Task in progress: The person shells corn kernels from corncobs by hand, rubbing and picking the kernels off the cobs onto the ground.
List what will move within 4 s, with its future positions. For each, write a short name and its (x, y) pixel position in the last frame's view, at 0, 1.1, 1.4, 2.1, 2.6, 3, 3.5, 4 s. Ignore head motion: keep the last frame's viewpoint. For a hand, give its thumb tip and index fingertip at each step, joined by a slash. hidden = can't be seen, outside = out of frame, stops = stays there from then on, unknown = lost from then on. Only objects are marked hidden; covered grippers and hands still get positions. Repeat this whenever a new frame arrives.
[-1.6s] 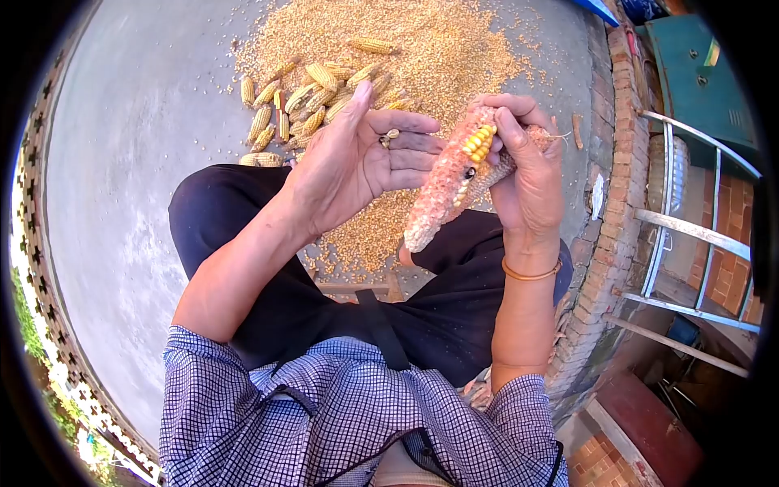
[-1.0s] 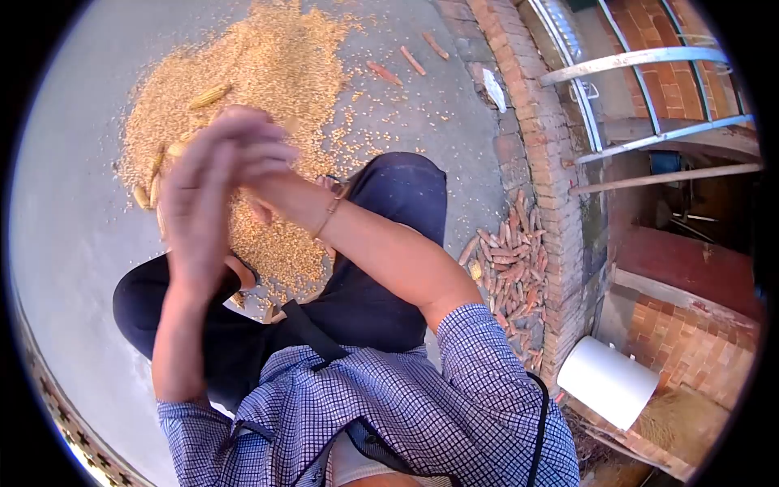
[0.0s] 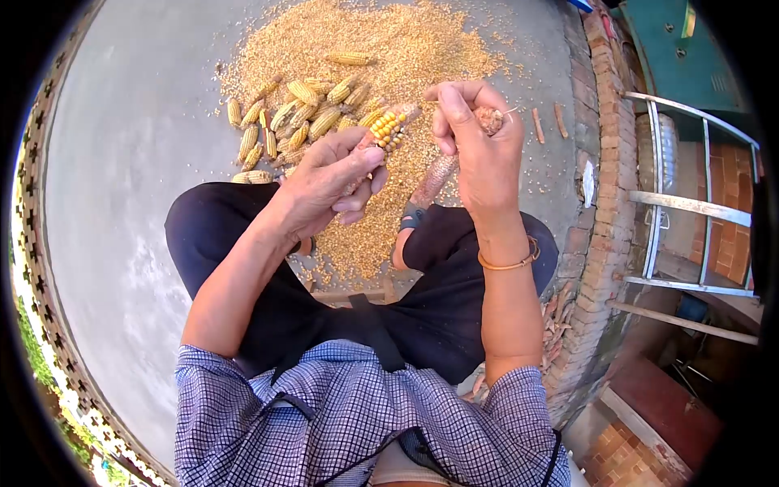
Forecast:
mostly shelled corncob with a patch of kernels: (377, 136) (370, 146) (364, 162) (361, 170) (365, 167) (361, 163) (361, 168) (359, 171)
bare reddish corncob: (444, 167) (450, 171) (426, 180) (412, 180) (410, 179) (414, 183) stops
left hand: (379, 142)/(388, 153) (371, 156)/(377, 164) (355, 129)/(380, 152) (349, 130)/(378, 142) (358, 147)/(376, 147) (377, 179)/(374, 141) (375, 180)/(376, 147) (347, 144)/(374, 157)
right hand: (438, 97)/(431, 96) (417, 100)/(412, 108) (393, 117)/(392, 120) (383, 118)/(383, 123) (374, 138)/(372, 133) (373, 133)/(373, 132) (369, 133)/(371, 141) (372, 152)/(369, 144)

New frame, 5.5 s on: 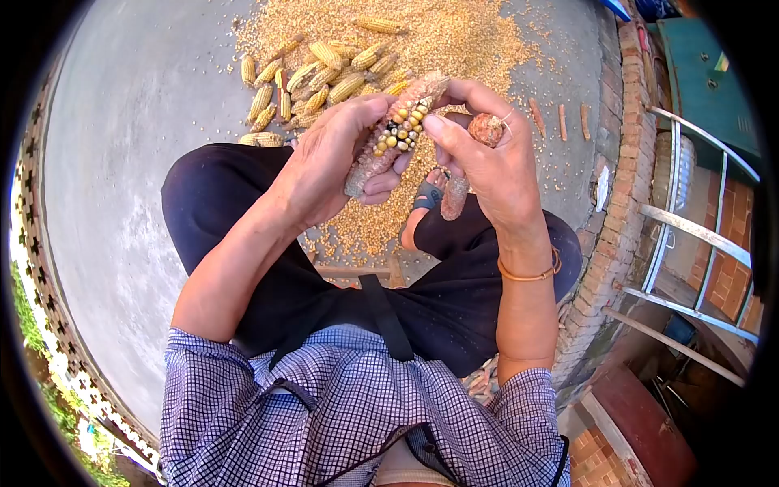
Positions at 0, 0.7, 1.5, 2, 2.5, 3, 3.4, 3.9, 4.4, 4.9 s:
mostly shelled corncob with a patch of kernels: (396, 133) (402, 136) (407, 142) (407, 146) (406, 146) (423, 129) (414, 129) (414, 133) (417, 128) (421, 130)
bare reddish corncob: (460, 177) (474, 160) (461, 169) (459, 168) (473, 177) (473, 168) (510, 143) stops
left hand: (380, 98)/(421, 107) (402, 132)/(426, 113) (405, 153)/(426, 141) (390, 146)/(417, 120) (387, 125)/(426, 122) (403, 139)/(421, 118) (372, 135)/(409, 115) (365, 134)/(409, 121) (392, 134)/(409, 125) (384, 145)/(408, 127)
right hand: (426, 126)/(428, 98) (431, 126)/(419, 105) (426, 140)/(420, 126) (427, 140)/(429, 127) (460, 97)/(452, 89) (472, 92)/(464, 93) (456, 101)/(460, 99) (455, 96)/(457, 99) (452, 100)/(460, 96) (455, 100)/(468, 95)

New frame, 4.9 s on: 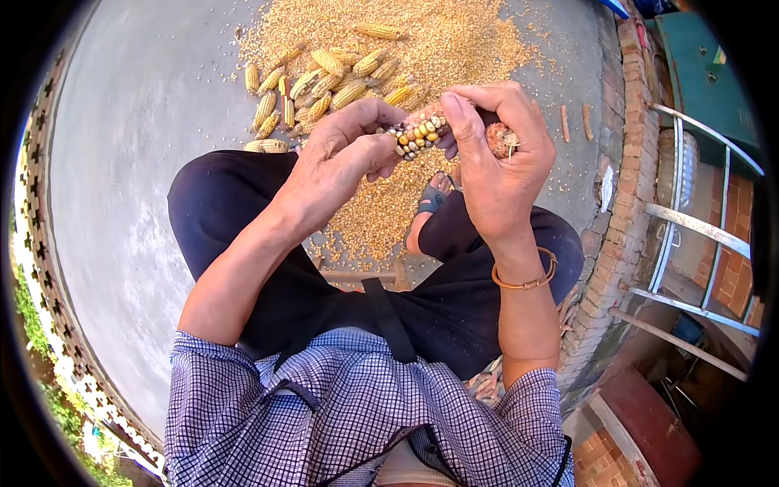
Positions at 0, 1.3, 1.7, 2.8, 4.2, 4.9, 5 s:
mostly shelled corncob with a patch of kernels: (415, 133) (423, 139) (416, 128) (398, 116) (396, 114) (406, 112) (405, 113)
bare reddish corncob: (499, 141) (504, 123) (477, 172) (478, 137) (460, 174) (445, 172) (445, 172)
left hand: (380, 149)/(404, 130) (394, 162)/(426, 135) (398, 144)/(427, 125) (395, 136)/(404, 108) (389, 146)/(388, 104) (386, 152)/(396, 97) (385, 154)/(395, 100)
right hand: (446, 103)/(458, 97) (448, 92)/(455, 101) (443, 108)/(441, 88) (442, 120)/(433, 77) (431, 116)/(424, 77) (426, 122)/(419, 82) (428, 122)/(417, 80)

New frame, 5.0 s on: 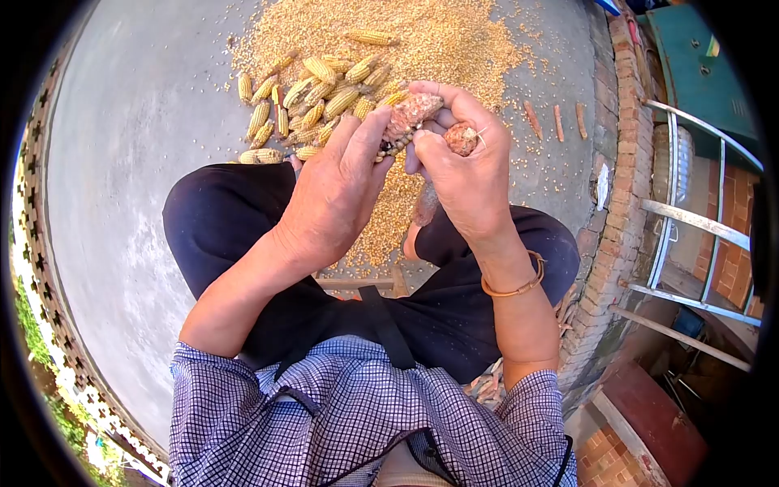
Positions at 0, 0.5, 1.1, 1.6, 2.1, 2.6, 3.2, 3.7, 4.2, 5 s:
mostly shelled corncob with a patch of kernels: (397, 124) (389, 119) (403, 124) (383, 130) (385, 140) (389, 147) (384, 146) (386, 143) (385, 134) (382, 130)
bare reddish corncob: (438, 183) (441, 186) (445, 178) (456, 149) (450, 174) (469, 162) (455, 170) (466, 159) (470, 153) (489, 148)
left hand: (377, 165)/(386, 111) (379, 155)/(379, 102) (376, 165)/(387, 112) (380, 149)/(388, 119) (393, 158)/(394, 127) (388, 168)/(394, 138) (392, 163)/(391, 131) (390, 159)/(389, 123) (374, 145)/(394, 127) (364, 141)/(386, 117)
right hand: (419, 132)/(407, 90) (415, 129)/(405, 91) (418, 131)/(412, 90) (408, 129)/(412, 78) (414, 142)/(410, 115) (426, 136)/(421, 118) (414, 146)/(406, 129) (417, 133)/(410, 110) (413, 139)/(411, 105) (453, 106)/(463, 59)

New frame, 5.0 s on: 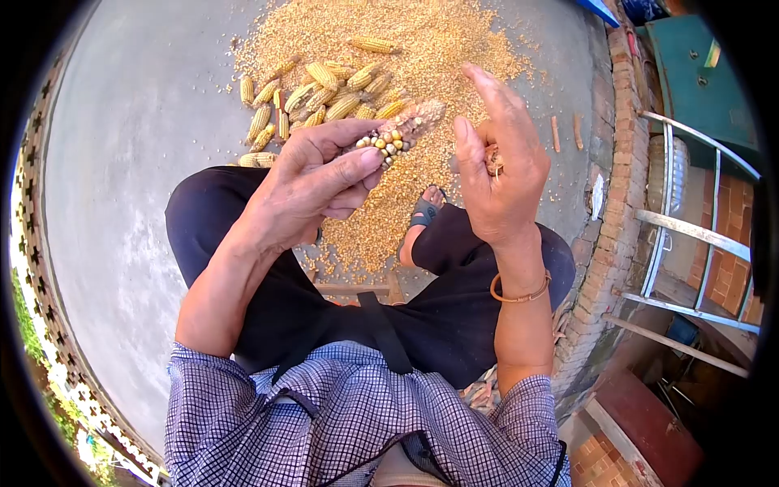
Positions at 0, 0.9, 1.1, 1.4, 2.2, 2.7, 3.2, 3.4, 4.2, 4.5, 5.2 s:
bare reddish corncob: (492, 161) (477, 175) (477, 175) (470, 178) (467, 181) (458, 178) (452, 205) (461, 209) (577, 288) (562, 247) (468, 88)
left hand: (373, 150)/(392, 128) (373, 139)/(407, 114) (379, 149)/(405, 110) (386, 161)/(393, 104) (391, 168)/(390, 106) (392, 152)/(404, 110) (381, 127)/(419, 137) (383, 129)/(420, 145) (321, 89)/(356, 89) (291, 78)/(319, 68) (256, 73)/(279, 51)
right hand: (459, 120)/(470, 75) (418, 147)/(463, 79) (417, 151)/(462, 78) (419, 145)/(456, 75) (417, 146)/(456, 85) (430, 125)/(448, 88) (460, 108)/(438, 99) (455, 115)/(441, 110) (593, 285)/(591, 292) (544, 369)/(547, 373) (475, 40)/(482, 49)

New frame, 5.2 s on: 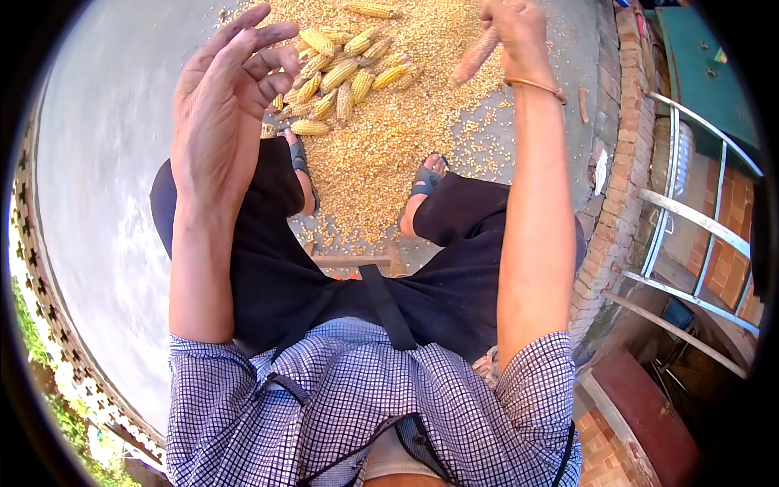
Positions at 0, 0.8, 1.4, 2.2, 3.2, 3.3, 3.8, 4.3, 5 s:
bare reddish corncob: (478, 54) (397, 124) (395, 115) (422, 102) (495, 113) (494, 113) (491, 126) (474, 135) (498, 118)
full yellow ear of corn: (391, 77) (391, 77) (384, 72) (352, 4) (414, 45) (409, 48) (424, 73) (389, 25) (385, 47)
left hand: (243, 32)/(270, 10) (238, 33)/(247, 26) (247, 31)/(246, 33) (335, 10)/outside (369, 9)/(438, 34) (366, 10)/(439, 43) (364, 16)/(446, 72) (389, 40)/(397, 23) (347, 1)/(435, 29)
right hand: (487, 5)/(494, 14) (404, 88)/(406, 90) (390, 75)/(398, 79) (354, 9)/(373, 8) (491, 42)/(483, 29) (493, 42)/(480, 26) (490, 37)/(470, 35) (464, 47)/(448, 63) (500, 38)/(476, 34)

